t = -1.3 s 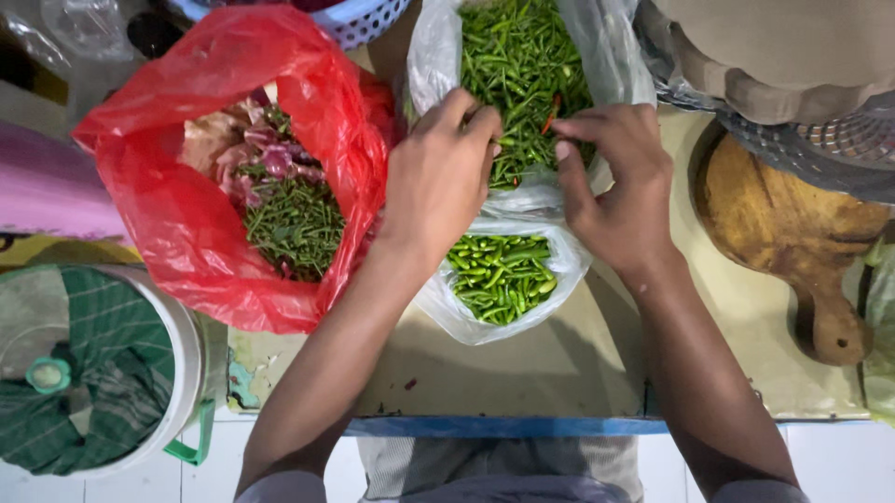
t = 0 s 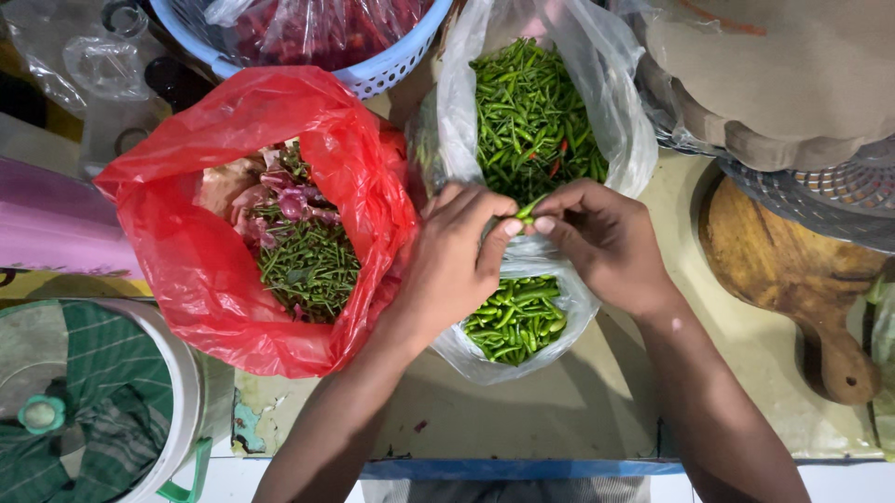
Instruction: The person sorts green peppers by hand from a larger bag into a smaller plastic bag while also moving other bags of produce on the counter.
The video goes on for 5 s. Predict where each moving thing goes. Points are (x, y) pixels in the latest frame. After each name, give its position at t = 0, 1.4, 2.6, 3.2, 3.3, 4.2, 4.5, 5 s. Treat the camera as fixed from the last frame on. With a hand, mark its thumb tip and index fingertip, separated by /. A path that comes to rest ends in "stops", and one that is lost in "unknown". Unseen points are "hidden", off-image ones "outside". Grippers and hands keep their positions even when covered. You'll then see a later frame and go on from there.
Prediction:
green chili pepper: hidden hidden (538, 202) (536, 232) (545, 235) hidden hidden hidden
left hand: (510, 224)/(507, 210) (505, 211)/(500, 198) (521, 224)/(513, 203) (518, 228)/(513, 223) (513, 222)/(511, 218) (503, 222)/(503, 187) (505, 224)/(504, 203) (511, 217)/(508, 200)
right hand: (543, 225)/(541, 214) (551, 218)/(555, 199) (550, 218)/(549, 195) (555, 237)/(546, 225) (559, 237)/(549, 226) (576, 204)/(579, 198) (563, 198)/(567, 175) (553, 211)/(558, 188)

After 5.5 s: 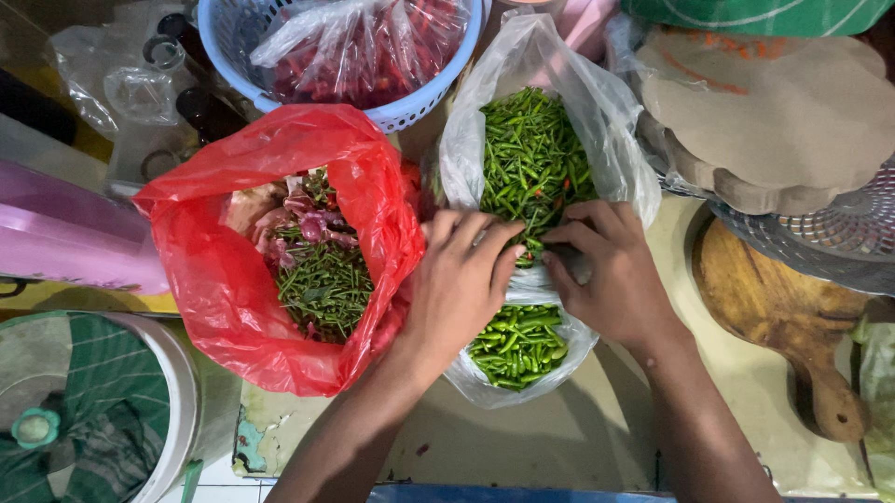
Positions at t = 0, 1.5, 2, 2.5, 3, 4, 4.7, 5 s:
left hand: (520, 252)/(519, 226) (497, 228)/(459, 170) (491, 227)/(456, 172) (505, 237)/(494, 194) (490, 251)/(505, 216) (529, 261)/(522, 250) (510, 253)/(513, 243) (514, 258)/(513, 244)
right hand: (548, 261)/(553, 239) (502, 194)/(505, 133) (505, 174)/(505, 132) (518, 239)/(522, 177) (554, 285)/(549, 192) (551, 264)/(549, 242) (562, 314)/(538, 294) (572, 292)/(558, 266)

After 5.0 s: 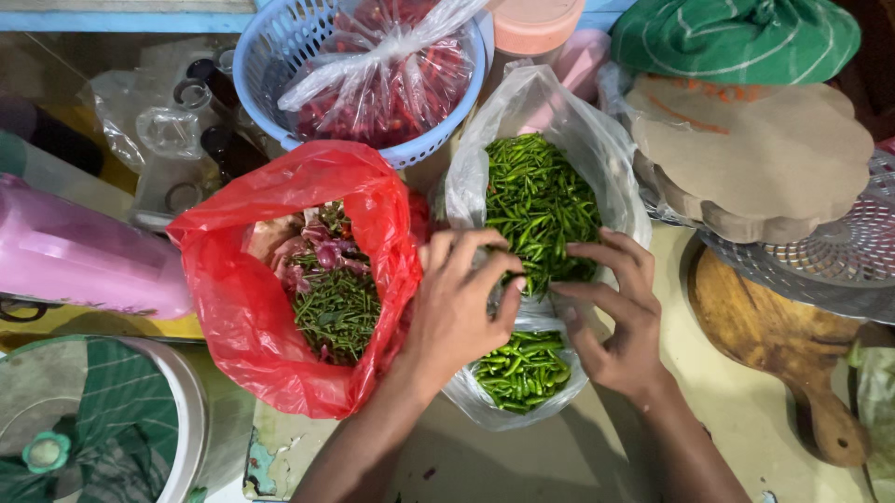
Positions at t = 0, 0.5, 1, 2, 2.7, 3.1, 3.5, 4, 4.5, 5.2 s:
left hand: (516, 281)/(515, 268) (530, 285)/(531, 267) (525, 289)/(523, 276) (525, 280)/(521, 260) (528, 284)/(524, 271) (535, 286)/(526, 281) (538, 295)/(534, 279) (541, 293)/(533, 279) (530, 292)/(529, 283) (546, 304)/(541, 305)
right hand: (571, 314)/(557, 289) (549, 302)/(552, 281) (545, 302)/(551, 281) (551, 323)/(539, 312) (553, 299)/(556, 273) (551, 293)/(554, 279) (555, 295)/(563, 284) (555, 296)/(557, 282) (548, 300)/(552, 281) (559, 312)/(556, 301)

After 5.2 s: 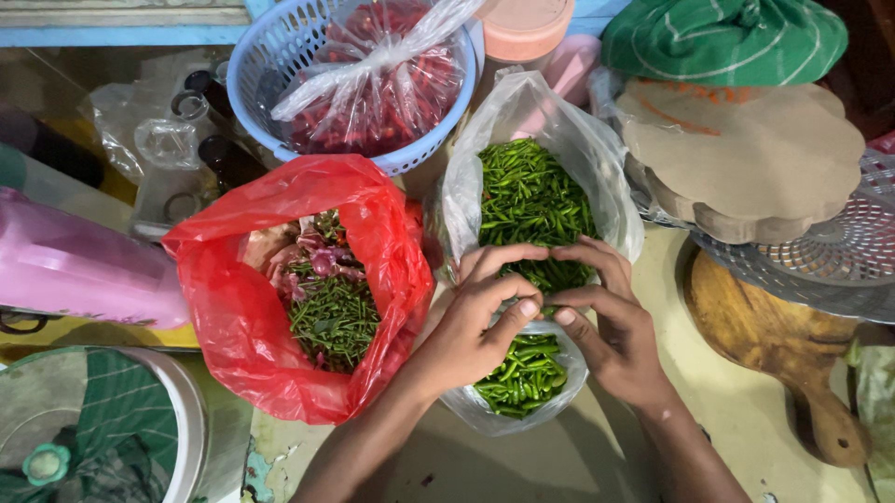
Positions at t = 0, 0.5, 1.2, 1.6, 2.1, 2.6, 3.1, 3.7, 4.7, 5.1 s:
left hand: (538, 308)/(534, 308) (529, 306)/(521, 297) (507, 280)/(509, 252) (507, 285)/(511, 267) (521, 299)/(526, 283) (527, 302)/(524, 288) (519, 291)/(516, 285) (504, 276)/(500, 252) (525, 297)/(521, 285) (526, 294)/(523, 285)
right hand: (552, 315)/(549, 305) (549, 301)/(551, 287) (552, 356)/(537, 348) (555, 301)/(559, 281) (548, 298)/(549, 277) (548, 302)/(548, 286) (545, 309)/(549, 293) (532, 385)/(529, 357) (546, 301)/(549, 281) (550, 297)/(553, 281)

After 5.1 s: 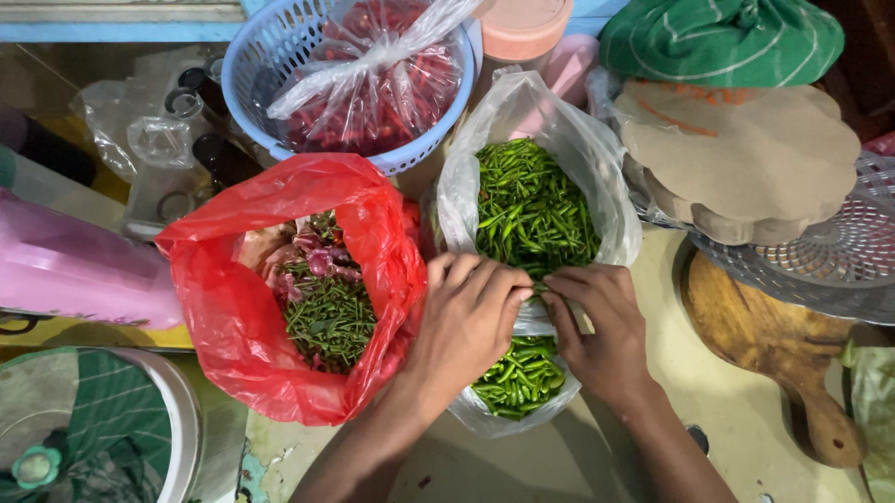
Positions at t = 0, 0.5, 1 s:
right hand: (549, 295)/(552, 280) (548, 308)/(552, 291) (540, 338)/(536, 318)

